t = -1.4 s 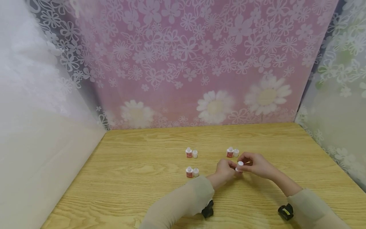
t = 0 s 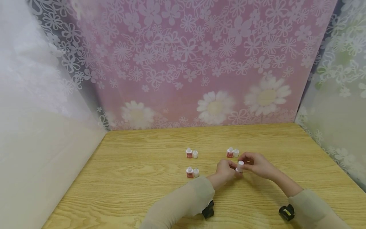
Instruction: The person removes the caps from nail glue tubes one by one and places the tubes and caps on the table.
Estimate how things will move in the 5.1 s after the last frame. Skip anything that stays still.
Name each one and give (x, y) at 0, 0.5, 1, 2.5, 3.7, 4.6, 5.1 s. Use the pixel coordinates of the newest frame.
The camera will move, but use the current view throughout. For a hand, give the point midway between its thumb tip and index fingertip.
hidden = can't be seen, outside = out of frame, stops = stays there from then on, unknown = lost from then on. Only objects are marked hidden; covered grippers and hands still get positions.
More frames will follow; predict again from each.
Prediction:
white nail glue cap with brush: (241, 165) (241, 162) (242, 160) (244, 157) (247, 157) (249, 153) (250, 152)
right hand: (242, 164) (243, 161) (244, 159) (247, 156) (249, 153) (253, 153) (256, 154)

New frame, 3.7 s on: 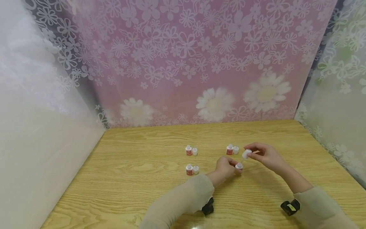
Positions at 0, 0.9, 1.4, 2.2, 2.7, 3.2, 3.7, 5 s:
white nail glue cap with brush: (246, 154) (249, 150) (250, 149) (251, 148) (251, 147) (251, 148) (250, 152) (246, 167)
right hand: (249, 151) (253, 150) (256, 151) (255, 150) (253, 148) (254, 148) (252, 153) (248, 168)

